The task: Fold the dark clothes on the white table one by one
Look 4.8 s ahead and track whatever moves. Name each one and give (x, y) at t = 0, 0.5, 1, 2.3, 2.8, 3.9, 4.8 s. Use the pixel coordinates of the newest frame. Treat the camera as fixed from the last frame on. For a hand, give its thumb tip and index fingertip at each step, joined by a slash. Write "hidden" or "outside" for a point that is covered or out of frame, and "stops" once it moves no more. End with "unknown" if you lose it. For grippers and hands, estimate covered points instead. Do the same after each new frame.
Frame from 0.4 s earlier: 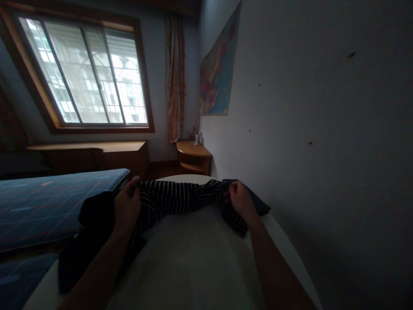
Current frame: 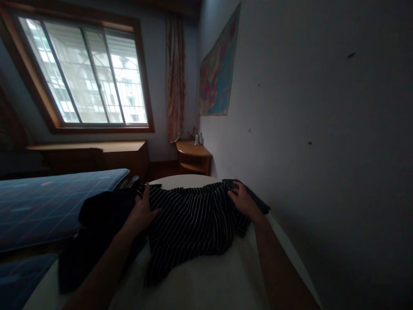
black pinstriped shirt: (190, 220) (189, 229) (189, 229) (195, 227) (191, 233) (186, 228) (188, 262)
left hand: (159, 206)/(146, 184) (154, 203)/(156, 196) (144, 236)/(150, 215) (126, 227)/(126, 234) (133, 268)/(141, 244) (125, 220)/(127, 222) outside
right hand: (229, 191)/(233, 182) (224, 221)/(220, 206) (224, 270)/(217, 267) (272, 215)/(266, 216) (250, 249)/(247, 225) (250, 204)/(241, 200) outside

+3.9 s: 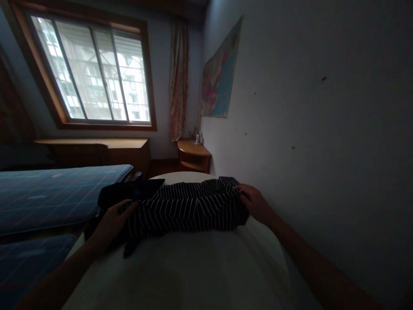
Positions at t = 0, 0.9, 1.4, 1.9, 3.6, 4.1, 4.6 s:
black pinstriped shirt: (187, 211) (188, 237) (194, 235) (191, 240) (189, 264) (190, 254) (189, 255)
left hand: (141, 202)/(140, 205) outside/(192, 276) (180, 263)/(193, 242) (188, 285)/(200, 272) unknown
right hand: (239, 195)/(233, 192) outside/(224, 296) (222, 297)/(207, 286) outside (205, 252)/(200, 233) (207, 220)/(204, 216) (210, 222)/(206, 220)

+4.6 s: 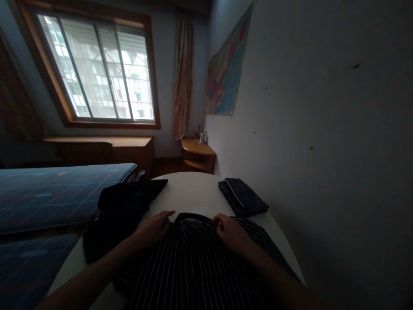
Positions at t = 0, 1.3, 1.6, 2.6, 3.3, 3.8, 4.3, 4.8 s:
black pinstriped shirt: (194, 267) (186, 251) (193, 254) (192, 249) (197, 239) (196, 248) (197, 253) (201, 259)
left hand: (169, 223)/(175, 215) (160, 198)/(162, 197) (186, 206)/(185, 195) (184, 205)/(179, 202) (178, 189)/(181, 185) (200, 210)/(197, 198) (197, 210)/(191, 199) (207, 222)/(207, 210)
right hand: (217, 230)/(212, 228) (221, 210)/(219, 207) (244, 239)/(250, 228) (256, 190)/(251, 188) (248, 189)/(245, 187) (252, 242)/(253, 244) (263, 264)/(265, 270) (247, 234)/(246, 235)

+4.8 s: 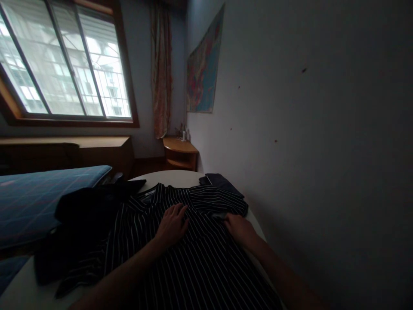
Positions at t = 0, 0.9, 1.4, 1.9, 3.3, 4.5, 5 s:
black pinstriped shirt: (181, 254) (176, 249) (172, 242) (171, 238) (177, 238) (174, 238) (171, 237)
left hand: (186, 218)/(187, 206) (197, 229)/(201, 215) (198, 227)/(200, 211) (175, 201)/(180, 195) (190, 189)/(195, 185) (180, 212)/(179, 189) unknown
right hand: (225, 223)/(224, 225) (233, 195)/(240, 192) (238, 179)/(239, 179) (186, 198)/(186, 198) (219, 213)/(211, 213) (214, 208)/(208, 204) (212, 208)/(206, 209)

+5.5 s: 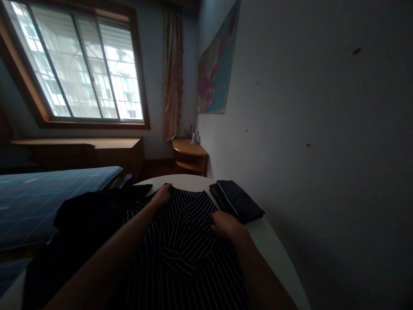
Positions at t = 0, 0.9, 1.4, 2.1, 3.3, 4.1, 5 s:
black pinstriped shirt: (177, 251) (173, 262) (168, 266) (173, 266) (175, 259) (163, 264) (163, 271)
left hand: (174, 191)/(174, 186) (174, 226)/(179, 218) (177, 226)/(179, 212) (181, 231)/(183, 216) (178, 231)/(185, 219) (169, 213)/(169, 205) (167, 213)/(169, 203)
right hand: (214, 226)/(211, 225) (172, 252)/(181, 226) (172, 286)/(171, 278) (213, 242)/(213, 235) (210, 211)/(213, 208) (181, 253)/(175, 235) unknown

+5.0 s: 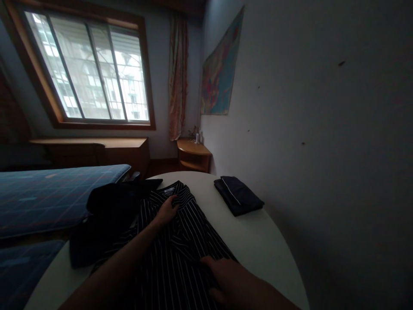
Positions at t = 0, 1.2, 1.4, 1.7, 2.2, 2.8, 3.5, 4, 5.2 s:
black pinstriped shirt: (174, 251) (180, 239) (179, 239) (179, 239) (180, 238) (178, 241) (193, 232) (188, 238) (181, 239)
left hand: (177, 203)/(178, 195) (186, 188)/(190, 186) (180, 180)/(185, 177) (186, 185)/(184, 182) (186, 188)/(186, 180) (184, 203)/(185, 203) (190, 206)/(190, 196) (169, 204)/(170, 197) unknown

